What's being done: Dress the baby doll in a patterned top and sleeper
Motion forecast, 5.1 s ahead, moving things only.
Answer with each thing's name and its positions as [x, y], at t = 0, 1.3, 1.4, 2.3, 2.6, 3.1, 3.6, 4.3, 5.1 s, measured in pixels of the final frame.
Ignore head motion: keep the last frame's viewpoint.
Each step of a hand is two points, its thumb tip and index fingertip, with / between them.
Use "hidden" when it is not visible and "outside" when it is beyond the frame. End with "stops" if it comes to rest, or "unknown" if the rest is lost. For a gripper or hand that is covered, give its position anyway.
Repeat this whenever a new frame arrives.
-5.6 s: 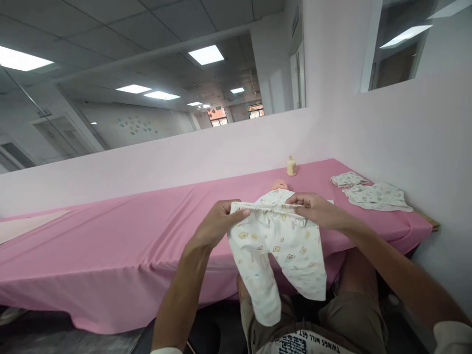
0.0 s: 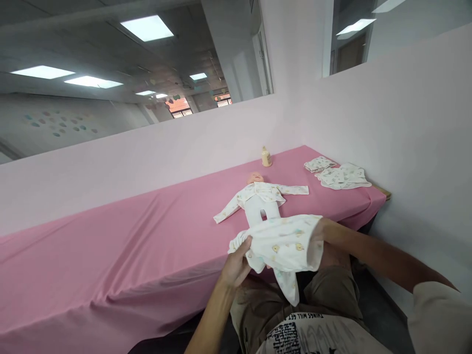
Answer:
white patterned baby pants: [284, 246] [270, 301] [270, 311] [275, 273] [273, 273] [272, 279] [268, 270] [266, 252] [263, 253]
left hand: [255, 236]/[263, 232] [252, 292]/[249, 294] [251, 298]/[248, 296] [250, 252]/[257, 243] [249, 247]/[257, 241] [255, 247]/[258, 239] [264, 255]/[262, 241] [261, 252]/[253, 248] [269, 247]/[263, 234]

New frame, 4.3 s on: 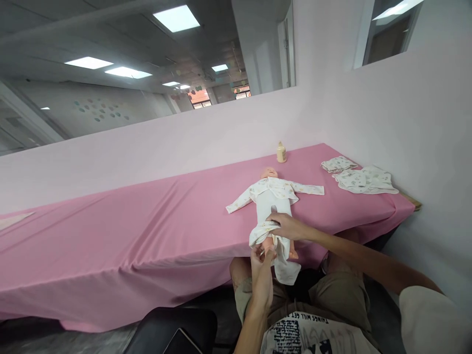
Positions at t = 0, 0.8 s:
left hand: [271, 247]/[262, 242] [278, 243]/[273, 230]
right hand: [273, 231]/[268, 228] [285, 270]/[283, 256]

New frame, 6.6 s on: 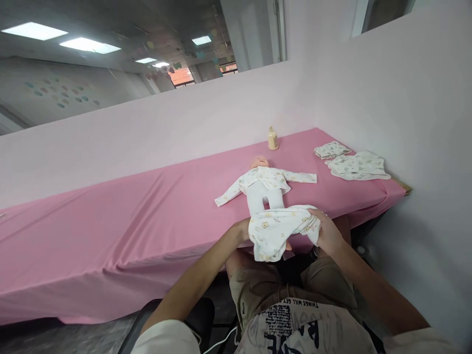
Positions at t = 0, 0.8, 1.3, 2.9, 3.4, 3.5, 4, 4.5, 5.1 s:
white patterned baby pants: [279, 229] [280, 243] [280, 249] [289, 248] [289, 248] [292, 249] [295, 248] [294, 241] [289, 244]
left hand: [271, 217]/[275, 222] [280, 228]/[275, 234] [279, 222]/[281, 226] [291, 211]/[282, 213] [286, 208]/[283, 210] [289, 215]/[285, 211] [296, 219]/[283, 207] [300, 242]/[291, 218] [286, 227]/[292, 223]
right hand: [305, 210]/[301, 208] [287, 228]/[285, 223] [282, 231]/[277, 227] [294, 238]/[290, 228] [295, 232]/[294, 227] [298, 231]/[298, 225] [299, 234]/[297, 228] [301, 218]/[289, 219] [289, 228]/[291, 224]

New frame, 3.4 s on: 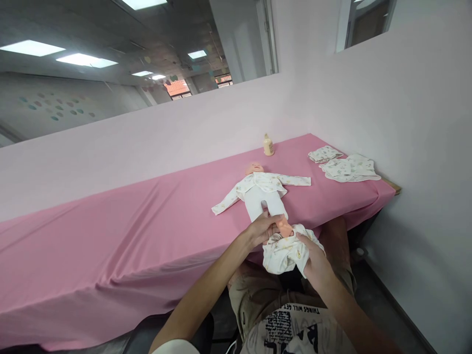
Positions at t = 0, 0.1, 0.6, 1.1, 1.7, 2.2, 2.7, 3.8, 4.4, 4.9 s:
white patterned baby pants: [288, 252] [290, 252] [293, 251] [292, 244] [287, 247] [285, 241] [286, 240] [281, 232] [278, 233] [275, 234]
left hand: [282, 212]/[280, 213] [286, 218]/[282, 215] [293, 223]/[281, 211] [298, 245]/[288, 221] [283, 231]/[289, 226] [274, 224]/[279, 226] [275, 224]/[279, 218] [291, 254]/[266, 239] [276, 240]/[261, 228] [278, 243]/[255, 225]
right hand: [292, 235]/[292, 230] [296, 234]/[296, 228] [296, 236]/[295, 231] [298, 221]/[286, 223] [287, 232]/[288, 228] [289, 239]/[282, 234] [286, 231]/[286, 216] [280, 223]/[280, 203] [280, 224]/[280, 205] [279, 226]/[277, 207]

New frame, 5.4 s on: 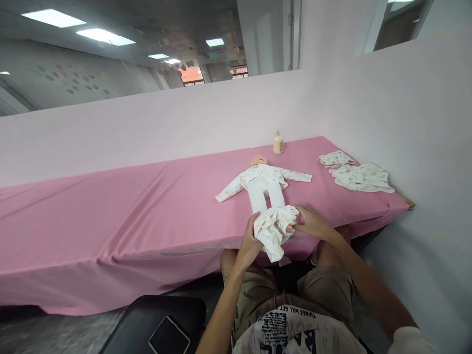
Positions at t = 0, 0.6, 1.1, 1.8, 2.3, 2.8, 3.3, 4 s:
left hand: [272, 235]/[259, 213] [267, 238]/[266, 223] [261, 231]/[263, 222] [257, 231]/[255, 219] [256, 233]/[254, 218] [248, 235]/[251, 218] [251, 216]/[252, 218] [255, 223]/[253, 226]
right hand: [290, 225]/[288, 211] [273, 226]/[269, 221] unknown

